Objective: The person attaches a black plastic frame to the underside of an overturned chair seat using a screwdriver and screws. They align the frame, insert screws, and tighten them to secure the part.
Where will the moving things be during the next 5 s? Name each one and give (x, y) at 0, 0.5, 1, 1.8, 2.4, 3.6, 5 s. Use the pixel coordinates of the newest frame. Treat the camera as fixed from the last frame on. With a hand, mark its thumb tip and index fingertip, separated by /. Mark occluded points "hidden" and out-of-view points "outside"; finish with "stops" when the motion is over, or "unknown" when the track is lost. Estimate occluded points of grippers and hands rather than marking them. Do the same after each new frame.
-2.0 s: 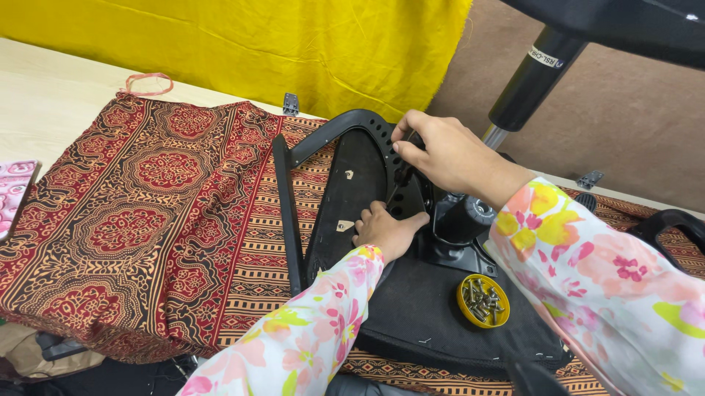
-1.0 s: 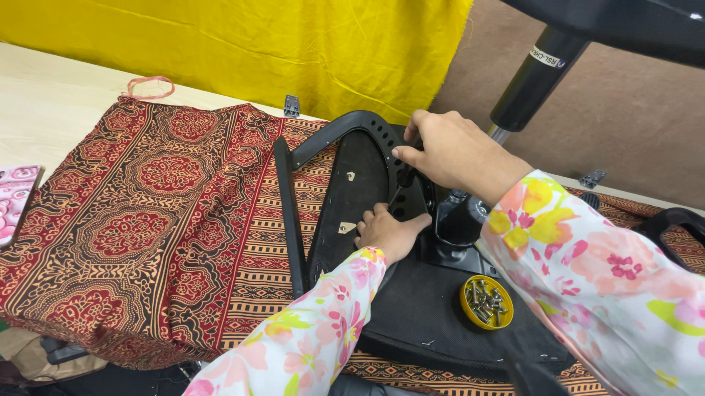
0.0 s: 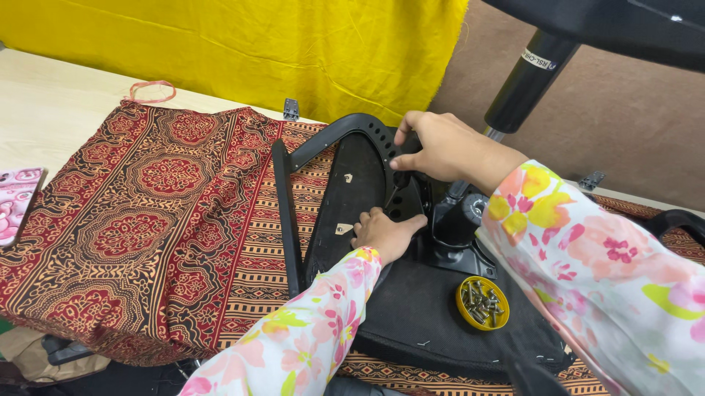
right hand: (397, 164)/(407, 146) (397, 169)/(399, 142) (400, 172)/(397, 142) (386, 148)/(405, 142) (395, 156)/(403, 140) (401, 151)/(412, 139) (407, 151)/(409, 144)

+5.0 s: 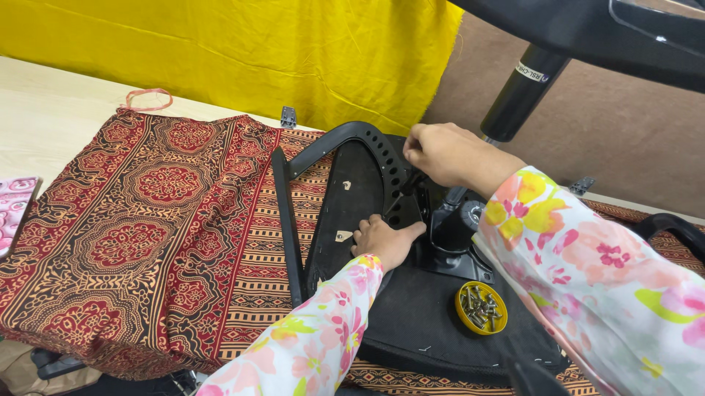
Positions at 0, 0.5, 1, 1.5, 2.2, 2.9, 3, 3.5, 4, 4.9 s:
right hand: (407, 159)/(409, 151) (405, 164)/(405, 150) (407, 174)/(401, 153) (408, 174)/(401, 156) (393, 168)/(405, 148) (403, 169)/(403, 155) (405, 178)/(394, 158) (406, 173)/(397, 152) (400, 156)/(408, 153) (393, 172)/(397, 148)

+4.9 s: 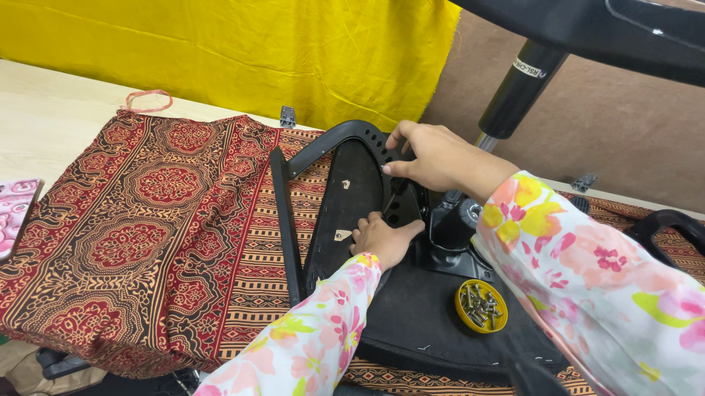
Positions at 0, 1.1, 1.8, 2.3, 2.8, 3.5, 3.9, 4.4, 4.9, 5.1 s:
right hand: (391, 172)/(395, 148) (379, 171)/(393, 148) (395, 166)/(406, 143) (384, 173)/(396, 145) (406, 175)/(395, 148) (399, 174)/(399, 149) (409, 160)/(416, 151) (408, 155)/(415, 150) (404, 161)/(410, 154) (409, 179)/(398, 157)

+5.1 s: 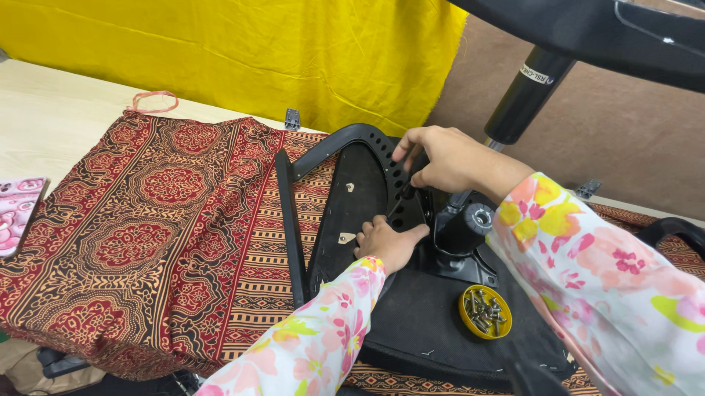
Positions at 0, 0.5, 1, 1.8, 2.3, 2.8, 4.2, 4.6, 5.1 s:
right hand: (413, 180)/(403, 159) (415, 177)/(404, 160) (410, 159)/(419, 157) (414, 169)/(417, 158) (413, 170)/(420, 163) (416, 163)/(430, 158) (402, 162)/(418, 160) (407, 176)/(411, 155) (410, 182)/(401, 159)

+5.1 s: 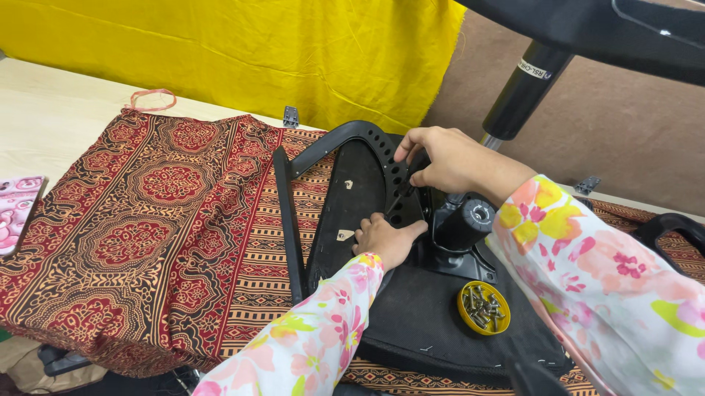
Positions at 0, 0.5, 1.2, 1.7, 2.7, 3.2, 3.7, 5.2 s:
right hand: (409, 181)/(401, 158) (410, 164)/(415, 158) (411, 173)/(401, 162) (409, 148)/(429, 149) (421, 182)/(412, 159) (414, 169)/(411, 157) (412, 175)/(416, 157) (406, 158)/(417, 152)

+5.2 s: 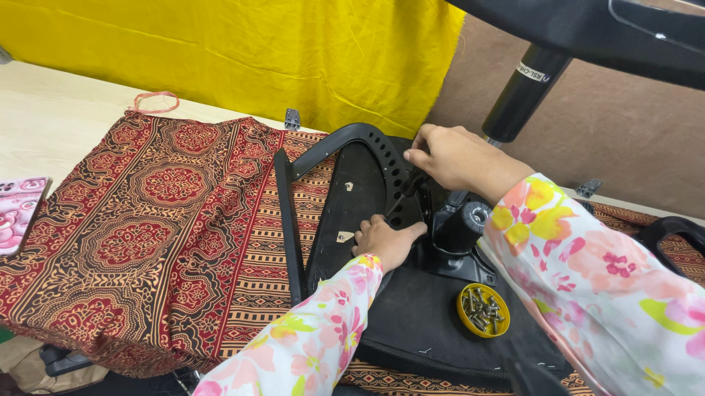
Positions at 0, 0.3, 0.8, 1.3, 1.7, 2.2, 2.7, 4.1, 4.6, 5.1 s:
right hand: (408, 158)/(419, 153) (397, 184)/(401, 156) (402, 167)/(399, 159) (402, 165)/(405, 163) (402, 167)/(419, 146) (399, 178)/(407, 154) (399, 181)/(402, 161) (408, 173)/(406, 153) (415, 169)/(419, 158) (409, 155)/(426, 155)

